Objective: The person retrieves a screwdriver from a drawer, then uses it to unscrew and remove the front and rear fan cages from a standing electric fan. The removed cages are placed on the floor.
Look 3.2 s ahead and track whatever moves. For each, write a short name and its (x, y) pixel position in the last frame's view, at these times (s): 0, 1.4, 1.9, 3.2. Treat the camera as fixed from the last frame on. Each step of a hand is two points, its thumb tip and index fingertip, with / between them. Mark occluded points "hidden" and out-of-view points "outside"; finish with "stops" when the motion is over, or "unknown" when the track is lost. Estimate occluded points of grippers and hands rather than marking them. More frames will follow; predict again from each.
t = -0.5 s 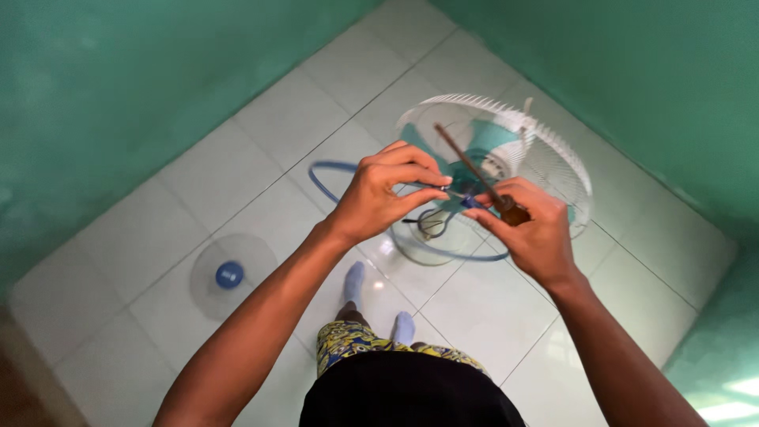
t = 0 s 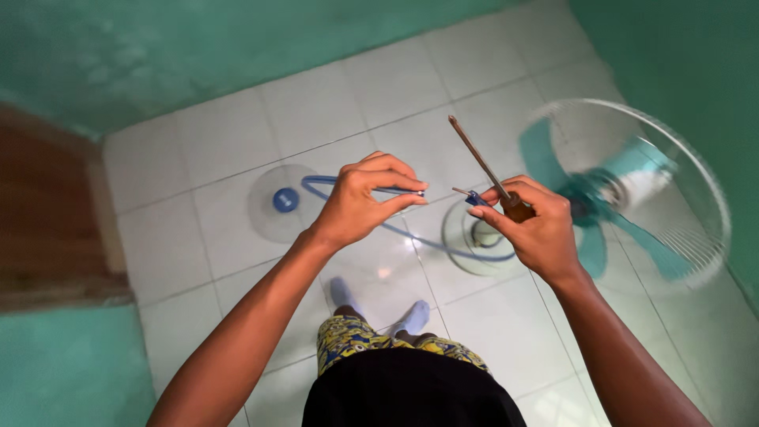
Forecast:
screwdriver with brown handle: (491, 176) (363, 123) (365, 124) (403, 127)
blue plastic fan cage rim ring: (406, 235) (319, 163) (341, 202) (427, 218)
left hand: (420, 204)/(423, 187) (297, 159)/(293, 148) (321, 158)/(317, 153) (340, 137)/(342, 128)
right hand: (474, 212)/(485, 199) (366, 139)/(371, 131) (371, 141)/(376, 135) (399, 142)/(403, 141)

